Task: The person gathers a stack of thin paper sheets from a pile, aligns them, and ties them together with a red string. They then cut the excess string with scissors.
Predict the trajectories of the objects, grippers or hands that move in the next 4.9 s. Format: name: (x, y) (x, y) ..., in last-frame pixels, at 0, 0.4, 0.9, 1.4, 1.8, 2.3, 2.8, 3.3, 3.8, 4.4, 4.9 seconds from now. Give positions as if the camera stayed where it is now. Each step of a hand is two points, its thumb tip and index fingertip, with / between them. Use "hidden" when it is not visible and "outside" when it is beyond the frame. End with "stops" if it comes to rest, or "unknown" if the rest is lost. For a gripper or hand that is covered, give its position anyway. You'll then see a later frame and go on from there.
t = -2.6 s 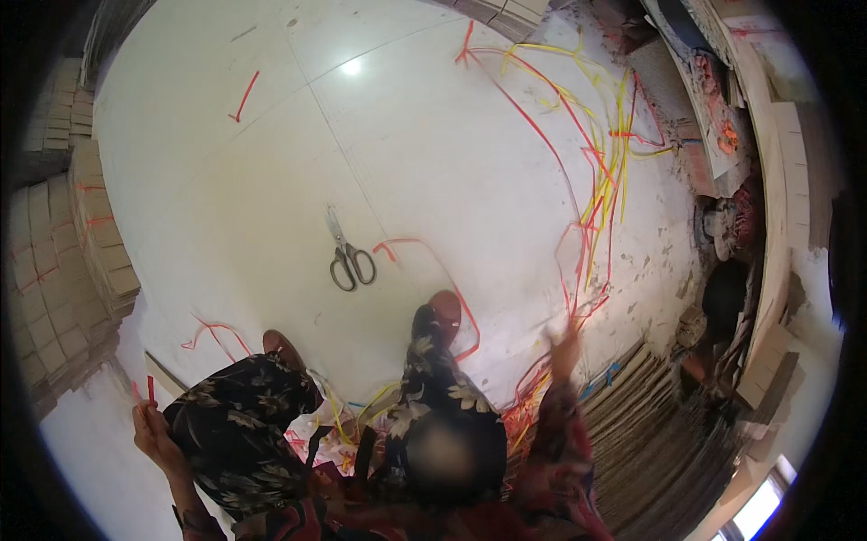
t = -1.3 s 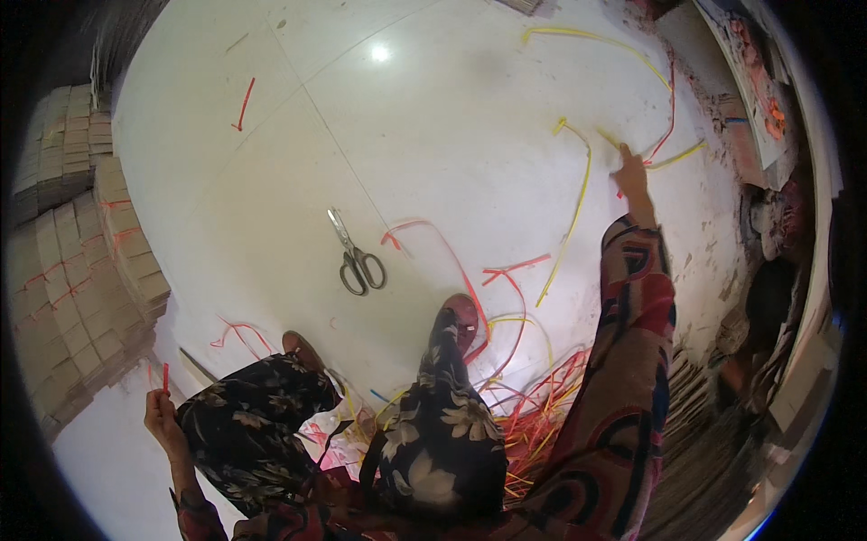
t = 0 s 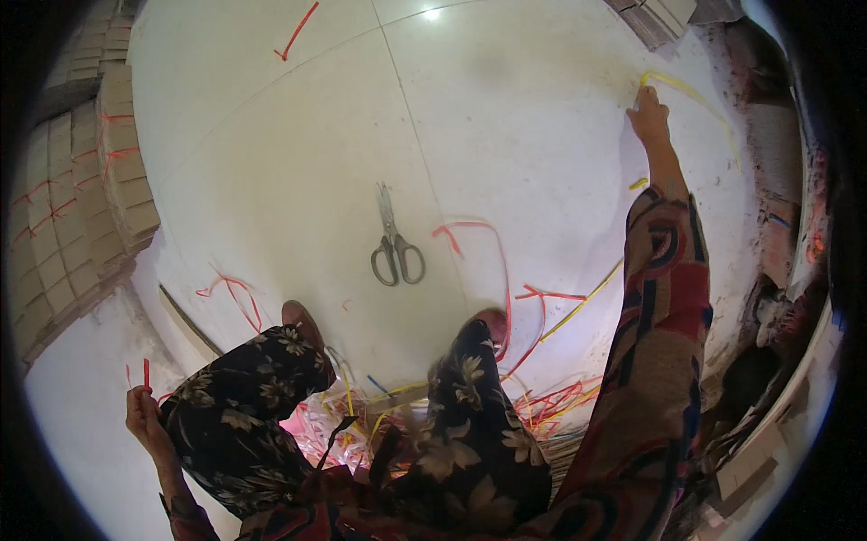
metal scissors: (393, 243) (393, 243) (393, 243) (393, 243) (393, 243) (488, 217) (652, 292) stops
long red string: (224, 280) (222, 286) (202, 298) (186, 323) (184, 328) (175, 322) (196, 339) (130, 330) (79, 351) (321, 235) (359, 199)
curved red string scrap: (497, 243) (497, 243) (489, 217) hidden hidden hidden hidden hidden hidden hidden hidden
left hand: (143, 391)/(149, 393) (143, 391)/(148, 390) (152, 414)/(156, 409) (149, 415)/(158, 416) (138, 404)/(145, 399) (131, 410)/(138, 404) (124, 405)/(124, 398) (137, 490)/(139, 482) unknown
right hand: (630, 108)/(640, 84) (533, 404)/(543, 386) (488, 297)/(481, 260) (555, 362)/(565, 357) (454, 202)/(465, 199) (476, 247)/(492, 247) (191, 386)/(164, 319) (161, 480)/(164, 472) (47, 379)/(55, 365) (514, 126)/(560, 172) (484, 116)/(518, 132)

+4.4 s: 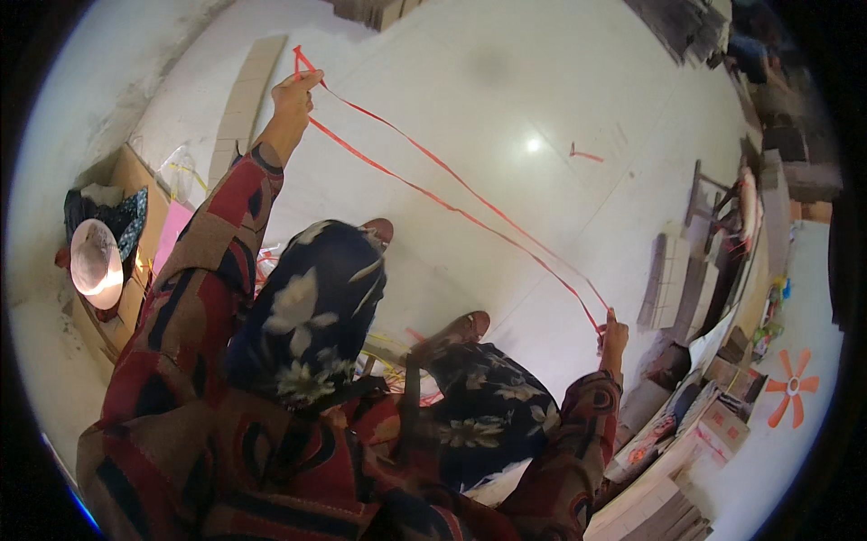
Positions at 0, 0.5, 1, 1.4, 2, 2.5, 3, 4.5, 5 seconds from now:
long red string: (461, 212) (466, 213) (487, 222) (519, 264) stops
long cardboard strips: (244, 108) (244, 108) (244, 108) (218, 157) (215, 150) (243, 168) (256, 98) outside outside
left hand: (321, 74)/(317, 78) (363, 93)/(359, 95) (311, 154)/(295, 134) (230, 199)/(201, 193) (219, 183)/(214, 178) (223, 186)/(220, 186) (202, 157)/(196, 144) unknown
right hand: (611, 307)/(600, 331) (584, 280)/(580, 297) (526, 249)/(527, 232) (526, 218)/(530, 206) (556, 381)/(557, 378) (544, 357)/(544, 354) (471, 227)/(474, 209) outside outside

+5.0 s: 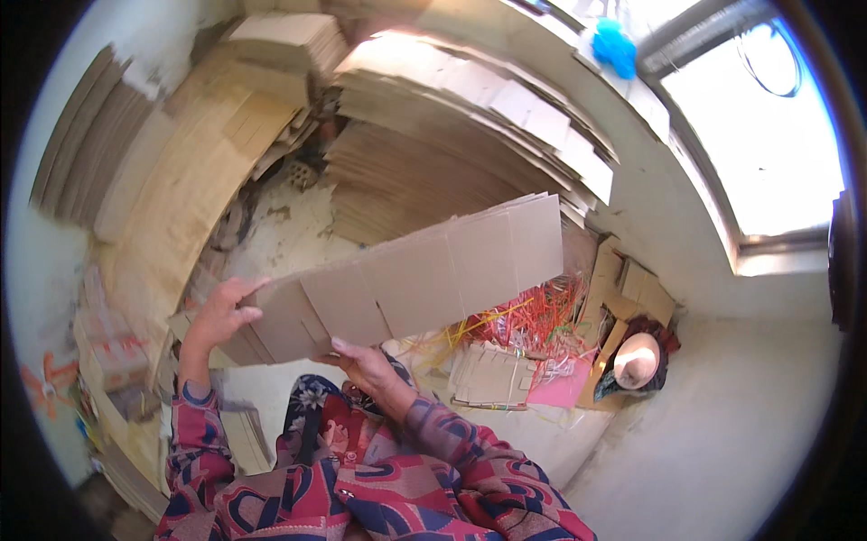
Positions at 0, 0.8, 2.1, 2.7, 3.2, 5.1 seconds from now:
long cardboard strips: (400, 284) (527, 127) (543, 122) (543, 122) (543, 122) hidden
thick stack of cardboard sheets: (467, 115) (467, 115) (467, 115) (467, 115) (460, 125) (440, 232)
left hand: (257, 319)/(262, 283) (451, 81)/(469, 68) (439, 113)/(483, 71) (439, 104)/(481, 66) (453, 91)/(488, 58) (434, 217)/(473, 213)
right hand: (335, 339)/(324, 328) (460, 104)/(453, 104) (489, 163)/(491, 169) (450, 164)/(455, 167) (464, 175)/(462, 171) (435, 210)/(430, 205)

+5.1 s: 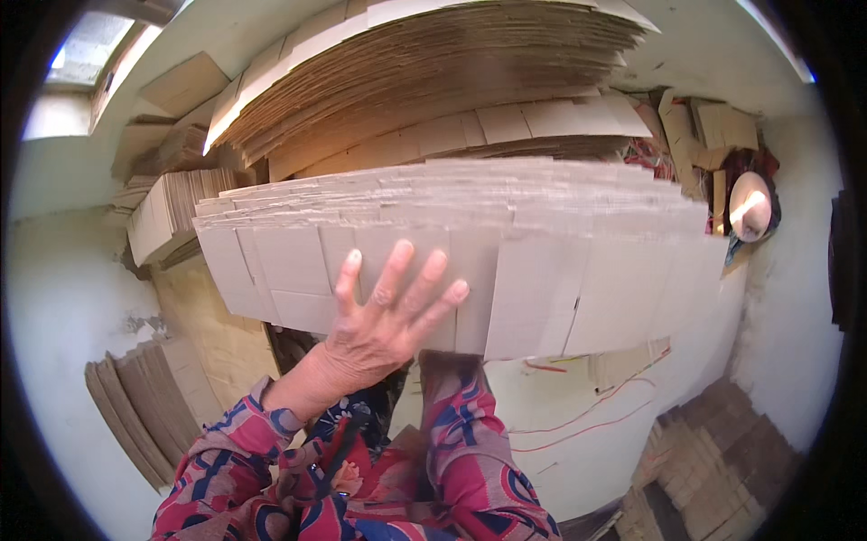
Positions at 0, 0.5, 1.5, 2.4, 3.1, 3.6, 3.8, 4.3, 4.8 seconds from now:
thick stack of cardboard sheets: (461, 264) (451, 144) (467, 123) (466, 130) (462, 242) (562, 318) (455, 407) (355, 519) outside
thin bunch of cardboard sheets: (393, 14) (393, 14) outside (423, 4) hidden hidden hidden hidden hidden
left hand: (416, 313)/(457, 279) (373, 196)/(402, 110) (371, 35)/(365, 19) (339, 46)/(382, 10) (437, 335)/(456, 297) (490, 491)/(482, 480) (490, 514)/(461, 516) (400, 537)/outside (417, 535)/outside
right hand: (445, 222)/(440, 213) (464, 184)/(459, 167) (488, 193)/(466, 175) (481, 192)/(461, 178) (460, 257)/(443, 244) (510, 352)/(505, 347) unknown

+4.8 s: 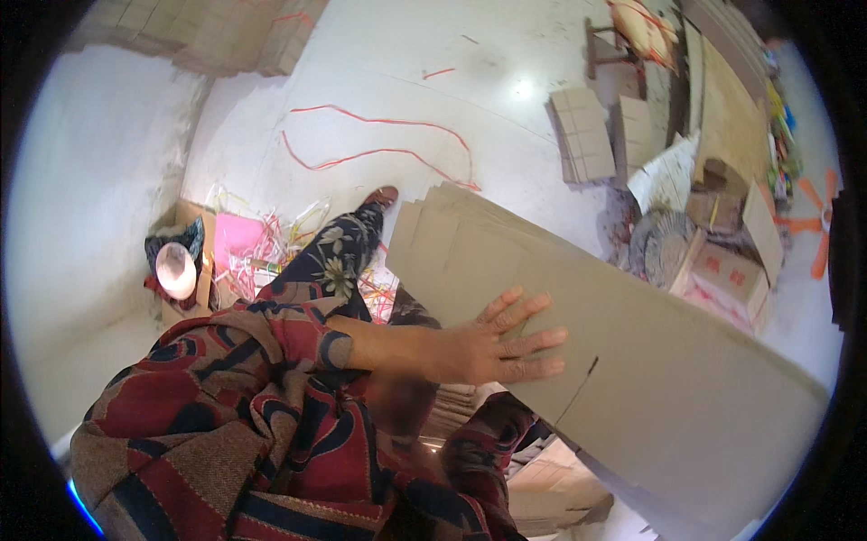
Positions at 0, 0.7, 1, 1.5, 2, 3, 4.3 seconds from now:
thick stack of cardboard sheets: (589, 352) (409, 57) (353, 76) (370, 135) (350, 132) stops
left hand: (507, 370)/(552, 366) (318, 121)/(323, 80) (297, 103)/(302, 75) (331, 155)/(328, 135) (327, 149)/(308, 130) (346, 160)/(326, 131) (347, 158)/(328, 129)

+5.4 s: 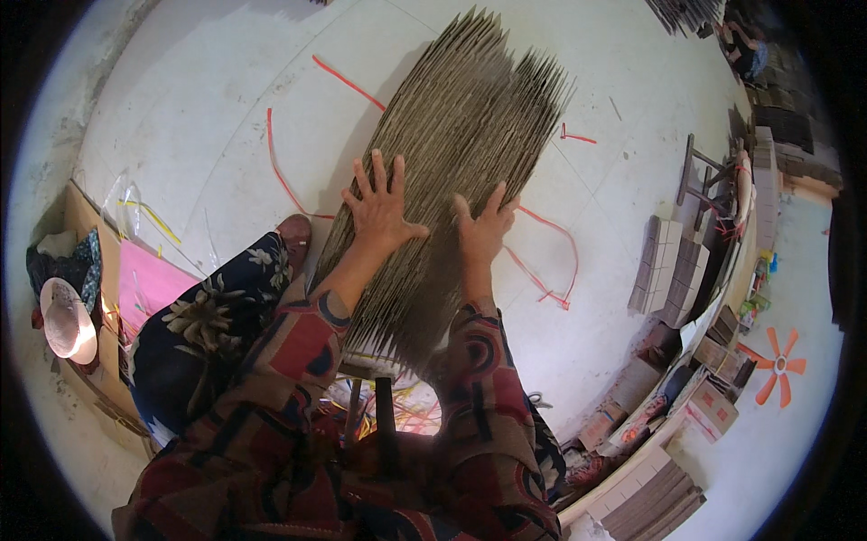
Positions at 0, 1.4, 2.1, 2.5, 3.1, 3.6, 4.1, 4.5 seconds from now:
left hand: (426, 232)/(399, 158) (414, 226)/(399, 155) (418, 225)/(401, 156) (415, 225)/(401, 154) (401, 222)/(394, 156) (410, 228)/(398, 158) (397, 208)/(398, 162) (387, 199)/(393, 159)
right hand: (458, 206)/(506, 186) (513, 227)/(529, 213) (516, 254)/(536, 235) (496, 255)/(516, 234) (439, 226)/(449, 193) (457, 220)/(463, 198) (414, 214)/(458, 194) (420, 225)/(462, 188)

